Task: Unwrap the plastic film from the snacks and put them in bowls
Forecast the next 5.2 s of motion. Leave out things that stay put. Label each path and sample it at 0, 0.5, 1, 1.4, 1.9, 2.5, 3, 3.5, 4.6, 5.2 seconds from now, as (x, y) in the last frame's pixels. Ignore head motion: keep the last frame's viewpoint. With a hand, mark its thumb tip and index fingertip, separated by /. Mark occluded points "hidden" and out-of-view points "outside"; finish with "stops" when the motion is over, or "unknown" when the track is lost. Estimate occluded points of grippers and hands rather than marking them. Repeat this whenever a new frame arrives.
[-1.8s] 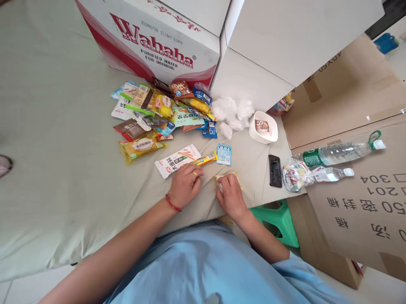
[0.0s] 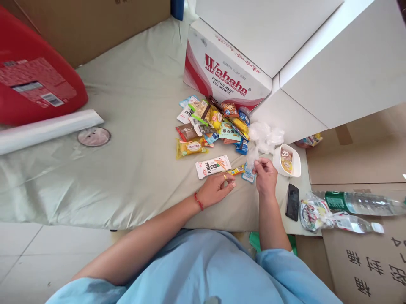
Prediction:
white snack pouch with orange print: (213, 166) (213, 166) (207, 166) (226, 152) (238, 115) stops
long yellow candy bar: (235, 171) (228, 173) (211, 168) (235, 154) (243, 132) stops
small light blue packet: (249, 173) (249, 173) (249, 173) (249, 172) (249, 171) (240, 155) stops
clear plastic film sheet: (253, 158) (248, 200) (224, 238) (225, 235) (225, 233) (229, 184) (238, 194) (245, 187) stops
left hand: (234, 184)/(235, 181) (236, 198)/(231, 197) (218, 249)/(222, 241) (218, 246)/(223, 243) (221, 245)/(223, 238) (232, 181)/(224, 175) (242, 192)/(236, 191) (251, 183)/(242, 185) (248, 184)/(242, 177) (242, 185)/(243, 176)
right hand: (255, 160)/(254, 160) (234, 181)/(231, 172) (213, 175)/(208, 162) (226, 162)/(228, 145) (248, 168)/(255, 159) (258, 144)/(260, 139) (258, 208)/(260, 199) (258, 209)/(260, 198) (260, 192)/(256, 195) (258, 196)/(254, 201)

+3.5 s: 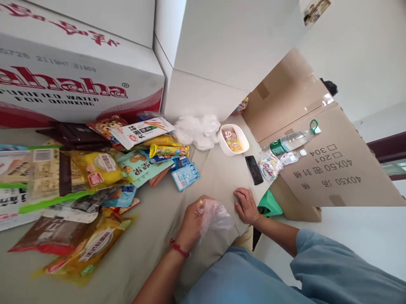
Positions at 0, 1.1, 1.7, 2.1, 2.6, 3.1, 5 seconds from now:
clear plastic film sheet: (216, 216) (223, 219) (220, 218) (219, 211) (220, 218) (212, 209) (202, 226)
left hand: (218, 208)/(211, 215) (216, 210)/(205, 203) (211, 205)/(205, 196) (182, 202)/(173, 202) (202, 212)/(193, 204) (192, 219)/(181, 222) (152, 271)/(147, 280)
right hand: (236, 203)/(232, 193) (231, 202)/(229, 204) (232, 209)/(231, 212) (242, 198)/(240, 202) (244, 198)/(242, 200) (237, 165)/(238, 162) (222, 185)/(219, 186)

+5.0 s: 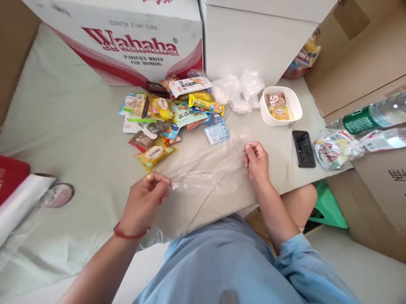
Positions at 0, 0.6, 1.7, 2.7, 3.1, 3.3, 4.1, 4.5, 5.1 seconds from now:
clear plastic film sheet: (213, 167) (219, 173) (219, 172) (193, 192) stops
mint green snack packet: (187, 116) (187, 116) (187, 116) (211, 130) (211, 164) (222, 165) (263, 149) (268, 148) (268, 148)
reddish brown snack packet: (196, 124) (196, 124) (196, 124) (225, 132) (225, 143) (225, 147) (226, 162) (240, 158) (218, 161)
left hand: (175, 180)/(172, 185) (213, 158)/(206, 141) (200, 164)/(199, 158) (200, 168)/(204, 158) (199, 169)/(204, 158) (200, 167)/(204, 157) (204, 170)/(205, 153) (200, 177)/(195, 150) (189, 166)/(186, 144)
right hand: (245, 144)/(245, 148) (231, 157)/(229, 159) (258, 153)/(256, 152) (223, 114)/(225, 125) (229, 166)/(218, 165) (234, 167)/(225, 160) (257, 147)/(263, 137) (241, 164)/(236, 152) (243, 176)/(238, 162)

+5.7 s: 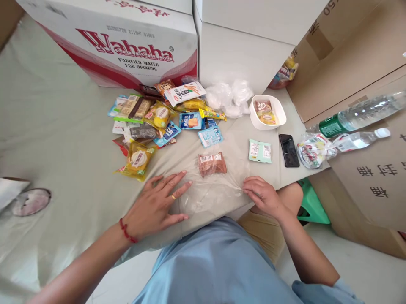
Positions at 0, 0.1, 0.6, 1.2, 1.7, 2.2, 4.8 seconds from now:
clear plastic film sheet: (214, 183) (213, 184) (200, 159) (205, 161) (194, 162) (194, 162) hidden
reddish brown snack packet: (211, 164) (211, 164) (211, 164) (211, 164) (205, 162) (200, 164) hidden
left hand: (185, 212)/(192, 184) (180, 202)/(190, 180) (177, 169)/(178, 174) (178, 172)/(191, 163) (187, 163)/(193, 159) (182, 156)/(185, 157) (199, 158)/(201, 150)
right hand: (247, 191)/(240, 191) (248, 185)/(241, 185) (239, 152)/(237, 154) (209, 141)/(208, 124) (204, 151)/(202, 153) (204, 174)/(193, 171) unknown

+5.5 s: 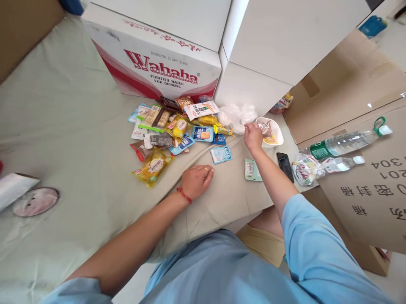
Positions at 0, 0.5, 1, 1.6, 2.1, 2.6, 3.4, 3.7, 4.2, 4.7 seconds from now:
clear plastic film sheet: (241, 127) (241, 140) (224, 175) (226, 177) (211, 174) (219, 176) (217, 174) (224, 172) (227, 180) (227, 184)
left hand: (212, 170)/(212, 174) (213, 168)/(212, 168) (222, 180)/(220, 175) (218, 173)/(216, 174) (210, 161)/(207, 171) (212, 166)/(209, 173) (218, 175)/(213, 177) (210, 164)/(206, 168) (225, 185)/(217, 175) (216, 171)/(210, 169)
right hand: (246, 128)/(242, 127) (244, 140)/(245, 145) (224, 166)/(229, 172) (229, 166)/(231, 173) (212, 185)/(212, 178) (220, 176)/(224, 180) (222, 172)/(225, 176) (243, 170)/(245, 175) (236, 170)/(237, 174) (246, 173)/(243, 174)

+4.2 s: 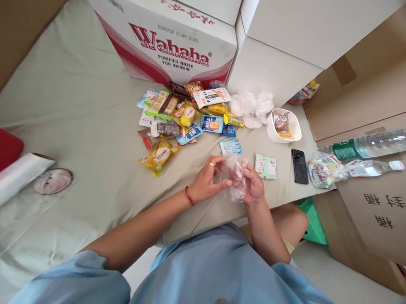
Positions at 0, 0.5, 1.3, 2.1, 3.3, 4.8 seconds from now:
clear plastic film sheet: (234, 177) (234, 181) (224, 179) (222, 169) (224, 179) (216, 194)
yellow cake packet with round label: (186, 113) (186, 113) (186, 113) (186, 113) (186, 113) (222, 127)
left hand: (232, 182)/(224, 169) (222, 166)/(217, 163) (216, 163)/(215, 164) (209, 153)/(203, 148) (191, 184)/(196, 188) (201, 180)/(202, 163)
right hand: (244, 166)/(245, 170) (256, 171)/(252, 171) (236, 182)/(237, 168) (220, 181)/(224, 168) (245, 159)/(247, 161) (228, 123)/(220, 110)

